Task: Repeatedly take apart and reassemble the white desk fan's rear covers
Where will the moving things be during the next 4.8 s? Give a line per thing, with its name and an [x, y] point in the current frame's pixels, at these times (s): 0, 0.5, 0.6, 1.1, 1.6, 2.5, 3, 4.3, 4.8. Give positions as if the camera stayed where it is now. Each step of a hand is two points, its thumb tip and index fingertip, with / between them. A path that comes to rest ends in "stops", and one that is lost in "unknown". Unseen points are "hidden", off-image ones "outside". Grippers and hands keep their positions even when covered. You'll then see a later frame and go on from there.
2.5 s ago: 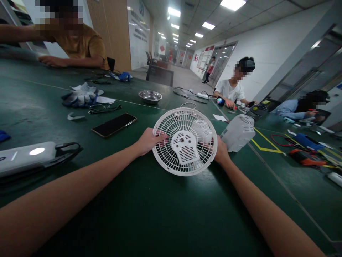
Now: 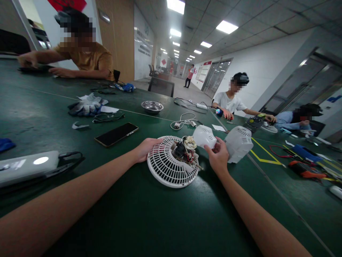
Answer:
white round fan grille with motor: [173, 161] [173, 161] [173, 162] [172, 161] [173, 161] [173, 161] [173, 161] [174, 164] [170, 174]
small white domed motor cover: [204, 138] [203, 140] [203, 139] [203, 141] [203, 141] [202, 142] [203, 141] [186, 149] [186, 154]
left hand: [163, 141]/[166, 142] [163, 141]/[166, 143] [164, 141]/[166, 143] [163, 141]/[166, 143] [163, 141]/[167, 143] [163, 141]/[166, 143] [163, 141]/[166, 143] [173, 156]/[177, 140] [177, 166]/[176, 152]
right hand: [205, 145]/[215, 137] [209, 144]/[214, 146] stops

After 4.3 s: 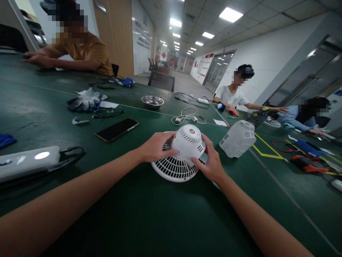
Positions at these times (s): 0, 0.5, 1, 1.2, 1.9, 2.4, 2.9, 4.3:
white round fan grille with motor: [175, 158] [172, 168] [172, 167] [172, 167] [171, 167] [172, 167] [172, 167] [178, 156]
left hand: [175, 150]/[179, 134] [179, 161]/[178, 146] [180, 160]/[177, 146] [180, 159]/[177, 147] [180, 160]/[177, 146] [180, 159]/[178, 143] [179, 162]/[179, 141] [176, 167]/[185, 132]
right hand: [192, 158]/[200, 134] [193, 162]/[198, 136] [192, 161]/[198, 135] [192, 162]/[198, 134] [190, 161]/[195, 134] [187, 160]/[193, 133] [186, 162]/[196, 133] [189, 166]/[193, 136]

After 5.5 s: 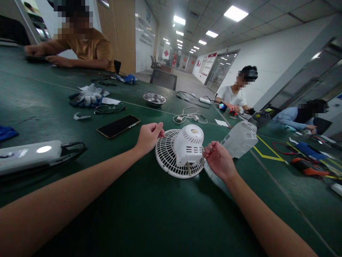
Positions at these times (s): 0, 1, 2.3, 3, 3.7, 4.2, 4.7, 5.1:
white round fan grille with motor: [180, 153] [181, 150] [188, 146] stops
small white domed motor cover: [189, 145] [194, 140] [218, 135] [204, 135] stops
large white vented fan housing: [240, 139] [240, 139] [240, 139] [243, 139] [249, 130] [230, 126] [245, 135] [245, 136]
left hand: [164, 124]/[164, 133] [165, 133]/[163, 131] [172, 140]/[173, 138] stops
right hand: [216, 141]/[214, 144] [196, 154]/[208, 132] [214, 143]/[225, 137] [235, 142]/[252, 137] [235, 139]/[252, 138] [219, 137]/[233, 134] [237, 141]/[253, 138] [247, 137]/[260, 135]

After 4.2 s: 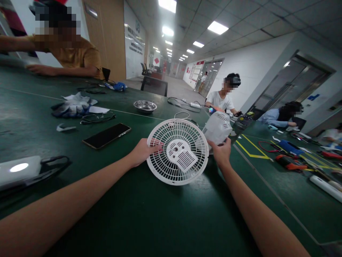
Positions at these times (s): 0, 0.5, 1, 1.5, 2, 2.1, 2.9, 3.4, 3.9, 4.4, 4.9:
white round fan grille with motor: [177, 152] [178, 152] [177, 151] [178, 151] [178, 151] [179, 151] [173, 159] [166, 163] [165, 163] stops
small white domed motor cover: [194, 139] [194, 139] [194, 139] [194, 139] [194, 139] [194, 139] [194, 139] [194, 139] [200, 139] [193, 141] [180, 149]
large white vented fan housing: [217, 129] [231, 137] [231, 138] [231, 133] [227, 142] stops
left hand: [162, 146]/[163, 144] [162, 146]/[163, 145] [162, 147]/[163, 144] [162, 147]/[163, 145] [162, 146]/[163, 145] [162, 145]/[162, 146] [145, 126]/[158, 140] [156, 142]/[159, 143] [156, 141]/[159, 143] [156, 142]/[159, 143] [167, 151]/[170, 137]
right hand: [209, 140]/[221, 137] [225, 143]/[239, 139] [233, 139]/[245, 136] [225, 140]/[246, 131] [194, 150]/[201, 144] [196, 149]/[199, 143] [191, 161]/[199, 143] [196, 150]/[204, 137] [209, 143]/[204, 141] [202, 148]/[204, 136] [184, 164]/[192, 139]

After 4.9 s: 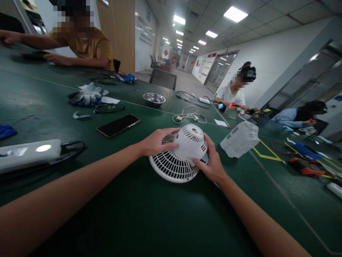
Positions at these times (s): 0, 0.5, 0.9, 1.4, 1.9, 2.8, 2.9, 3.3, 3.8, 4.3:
white round fan grille with motor: [174, 158] [172, 166] [172, 166] [178, 156] [180, 157] [180, 157] [180, 157] [181, 153] [188, 143] [190, 144]
small white domed motor cover: [190, 143] [189, 146] [189, 146] [188, 146] [188, 146] [191, 147] [193, 145] [195, 139] [205, 134] [199, 143]
left hand: [177, 144]/[180, 131] [179, 159]/[182, 143] [179, 158]/[182, 143] [180, 158]/[186, 128] [181, 165]/[188, 125] [185, 162]/[188, 128] [182, 155]/[186, 129] [169, 133]/[170, 130] [165, 127]/[172, 128] [172, 141]/[173, 139]
right hand: [193, 159]/[203, 134] [193, 162]/[199, 134] [193, 162]/[199, 134] [188, 164]/[200, 134] [192, 167]/[197, 136] [190, 161]/[202, 135] [197, 156]/[206, 134] [196, 156]/[207, 133] [204, 146]/[200, 142] [208, 142]/[206, 136]

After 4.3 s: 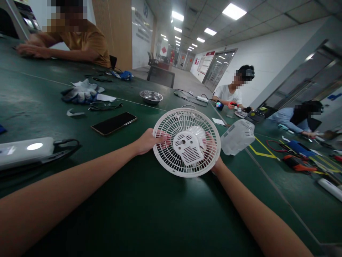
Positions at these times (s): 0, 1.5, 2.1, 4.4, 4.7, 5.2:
white round fan grille with motor: [186, 142] [185, 145] [185, 145] [189, 141] [190, 144] [172, 157]
small white domed motor cover: [196, 141] [198, 133] stops
large white vented fan housing: [238, 137] [249, 124] [239, 131] [238, 138] stops
left hand: [169, 139]/[170, 137] [168, 139]/[170, 139] [168, 140]/[170, 139] [169, 134]/[170, 134] [155, 119]/[165, 136] [164, 132]/[169, 136]
right hand: [205, 140]/[203, 134] [230, 132]/[245, 131] [233, 138]/[247, 135] [204, 148]/[193, 141] [206, 148]/[208, 138] [199, 150]/[202, 139]

